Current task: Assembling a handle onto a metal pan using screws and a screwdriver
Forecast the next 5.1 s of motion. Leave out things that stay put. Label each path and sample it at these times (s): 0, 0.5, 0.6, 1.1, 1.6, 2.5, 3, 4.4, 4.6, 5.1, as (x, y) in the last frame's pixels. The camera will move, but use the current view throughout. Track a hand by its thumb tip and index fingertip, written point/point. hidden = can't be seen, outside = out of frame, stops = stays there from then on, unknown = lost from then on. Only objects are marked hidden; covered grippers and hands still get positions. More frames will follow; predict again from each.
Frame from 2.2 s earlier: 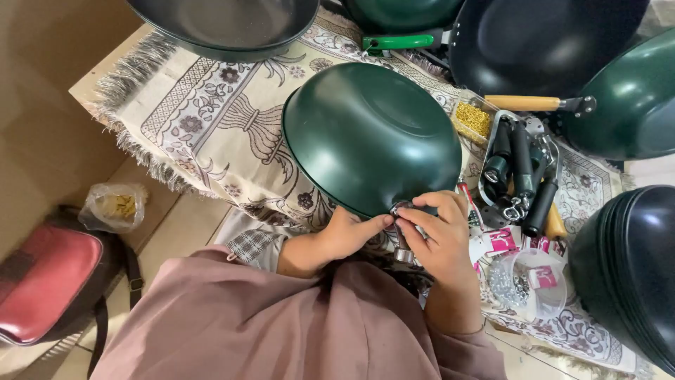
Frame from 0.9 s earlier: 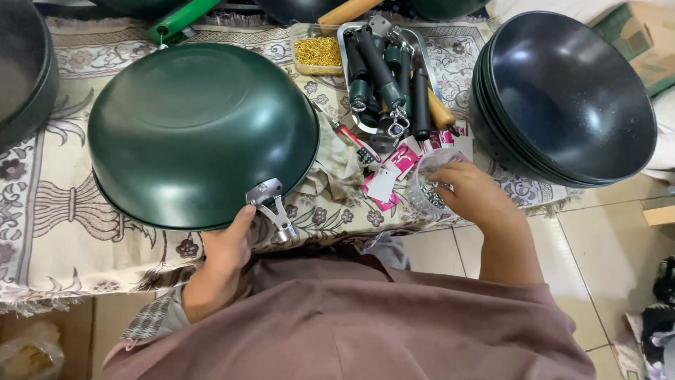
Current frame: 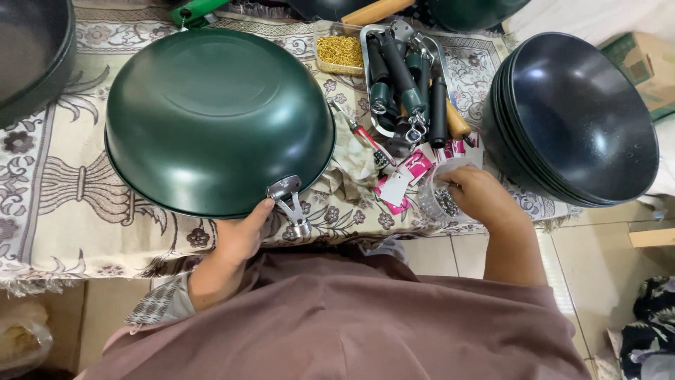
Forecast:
dark green wok: (219, 122) (212, 122) (216, 123) (205, 121) (206, 121) (212, 117) (207, 119) stops
small silver nut: hidden hidden hidden hidden (340, 213) (255, 200) (250, 205) (257, 202) stops
left hand: (278, 200)/(260, 176) (274, 201)/(262, 182) (281, 197)/(259, 187) (263, 199)/(259, 198) (265, 197)/(261, 195) (279, 194)/(265, 172) (272, 194)/(264, 171) (270, 192)/(263, 171) (265, 194)/(264, 177) (267, 195)/(266, 178)
right hand: (450, 190)/(440, 180) (447, 188)/(443, 181) (443, 192)/(443, 186) (448, 189)/(450, 182) (347, 222)/(348, 218) (259, 203)/(260, 201) (251, 206)/(250, 206) (258, 203)/(259, 200) (257, 203)/(262, 201) (258, 204)/(256, 201)

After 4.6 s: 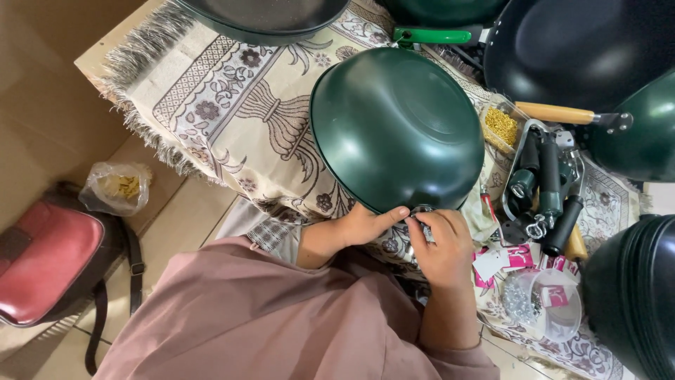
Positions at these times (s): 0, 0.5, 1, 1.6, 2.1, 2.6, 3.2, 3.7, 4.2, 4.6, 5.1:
right hand: (409, 217)/(417, 218) (412, 218)/(414, 215) (404, 222)/(419, 214) (413, 220)/(416, 217) (438, 225)/(420, 217) (436, 224)/(414, 215) (435, 223)/(415, 217) (424, 221)/(418, 214) (409, 219)/(415, 219) stops

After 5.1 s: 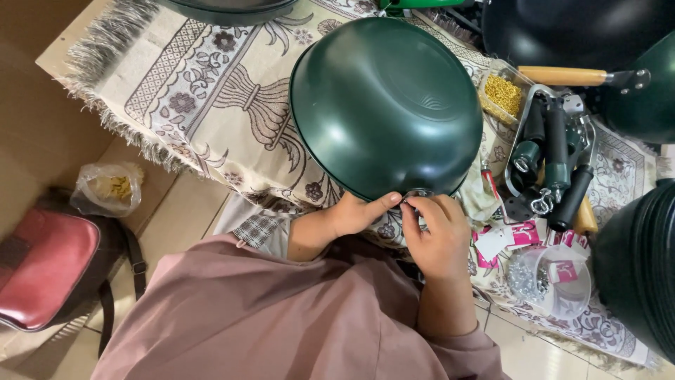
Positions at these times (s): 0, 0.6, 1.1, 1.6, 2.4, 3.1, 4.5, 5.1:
dark green wok: (386, 109) (387, 110) (388, 109) (386, 110) (386, 113) (384, 108) (386, 118) (376, 121)
metal handle bracket: (415, 208) (415, 208) (415, 209) (415, 208) (416, 206) (411, 197) (410, 203) (395, 219)
small silver nut: (405, 199) (406, 199) (406, 200) (406, 200) hidden hidden hidden (389, 206)
left hand: (395, 198)/(400, 177) (396, 200)/(399, 178) (397, 198)/(402, 177) (397, 199)/(401, 176) (397, 200)/(401, 179) (389, 200)/(392, 182) (385, 205)/(387, 209) (371, 205)/(372, 180)
right hand: (405, 202)/(409, 201) (407, 203)/(408, 201) (406, 201)/(409, 202) (407, 201)/(411, 202) (404, 205)/(407, 201) (403, 201)/(407, 204) (405, 206)/(397, 203) (432, 222)/(436, 220)

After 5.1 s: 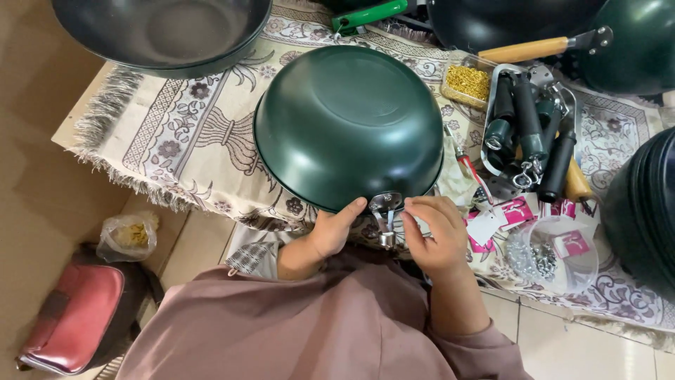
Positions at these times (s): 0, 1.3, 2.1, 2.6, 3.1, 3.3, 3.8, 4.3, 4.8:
dark green wok: (348, 129) (365, 143) (363, 144) (372, 143) (377, 139) (376, 140) (372, 130) stops
metal handle bracket: (385, 215) (391, 213) (397, 215) (402, 215) (410, 216) (411, 229) (407, 224) (403, 223) (401, 223)
small silver nut: (377, 204) hidden (383, 217) (392, 215) hidden hidden hidden hidden hidden
left hand: (359, 206)/(357, 183) (362, 208)/(375, 211) (368, 212)/(371, 204) (392, 274)/(395, 263) (408, 206)/(417, 202) (389, 224)/(409, 206) (384, 213)/(406, 200) (381, 212)/(400, 199) (379, 210)/(400, 197)
right hand: (402, 209)/(404, 206) (413, 204)/(405, 205) (387, 235)/(389, 233) (396, 233)/(400, 234) (396, 238)/(402, 235) (430, 260)/(452, 248) (559, 244)/(552, 232) (554, 245)/(547, 239) (551, 251)/(539, 235)

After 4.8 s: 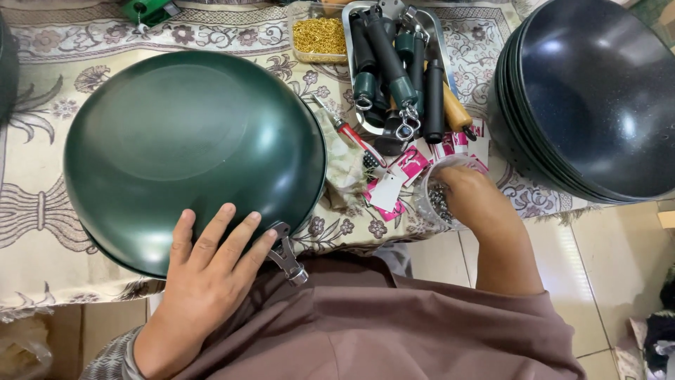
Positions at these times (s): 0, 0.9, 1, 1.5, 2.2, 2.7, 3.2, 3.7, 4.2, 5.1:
dark green wok: (194, 164) (149, 186) (148, 189) (136, 198) (139, 192) (153, 186) (145, 183) (151, 178) (154, 177) (157, 171)
metal handle bracket: (284, 252) (249, 276) (247, 277) (233, 282) (231, 278) (238, 265) (242, 251) (248, 248) (250, 246) (235, 266)
small silver screw: hidden hidden hidden hidden (316, 226) (285, 221) hidden hidden hidden (302, 198)
left hand: (255, 249)/(269, 226) (224, 268)/(238, 243) (225, 266)/(235, 243) (203, 271)/(222, 246) (203, 264)/(222, 249) (205, 250)/(225, 235) (206, 238)/(231, 224) (208, 239)/(242, 221) (212, 242)/(243, 221) (211, 248)/(230, 221)
right hand: (451, 190)/(436, 178) (438, 189)/(429, 184) (438, 188)/(430, 184) (452, 187)/(448, 175) (320, 227)/(319, 218) (294, 212)/(288, 212) (260, 316)/(248, 250) (237, 282)/(252, 258) (243, 278)/(252, 252) (320, 213)/(308, 199)

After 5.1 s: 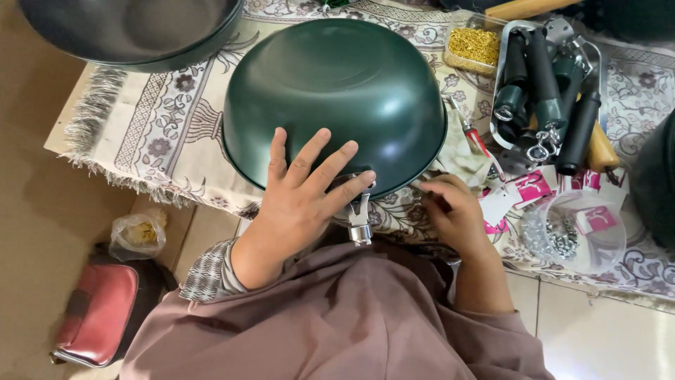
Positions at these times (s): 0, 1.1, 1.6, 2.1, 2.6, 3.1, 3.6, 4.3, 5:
dark green wok: (333, 109) (319, 115) (320, 113) (322, 111) (332, 111) (336, 113) (343, 110) (334, 130) (330, 135)
metal handle bracket: (359, 209) (353, 208) (351, 210) (352, 207) (358, 207) (359, 211) (359, 200) (351, 219) (356, 230)
small silver nut: hidden hidden hidden hidden hidden hidden (346, 185) (335, 207) (339, 218)
small silver screw: (416, 184) hidden hidden hidden hidden hidden (359, 177) (348, 199) (350, 210)
left hand: (344, 187)/(370, 168) (335, 187)/(360, 168) (336, 189)/(359, 170) (320, 174)/(365, 171) (331, 175)/(372, 172) (339, 182)/(374, 180) (342, 254)/(345, 234) (353, 212)/(346, 190) (352, 228)/(354, 203)
right hand: (426, 204)/(422, 186) (389, 198)/(397, 190) (378, 186)/(378, 176) (378, 181)/(372, 170) (383, 184)/(371, 171) (383, 192)/(371, 177) (385, 189)/(379, 180) (371, 200)/(371, 197) (550, 259)/(555, 243)

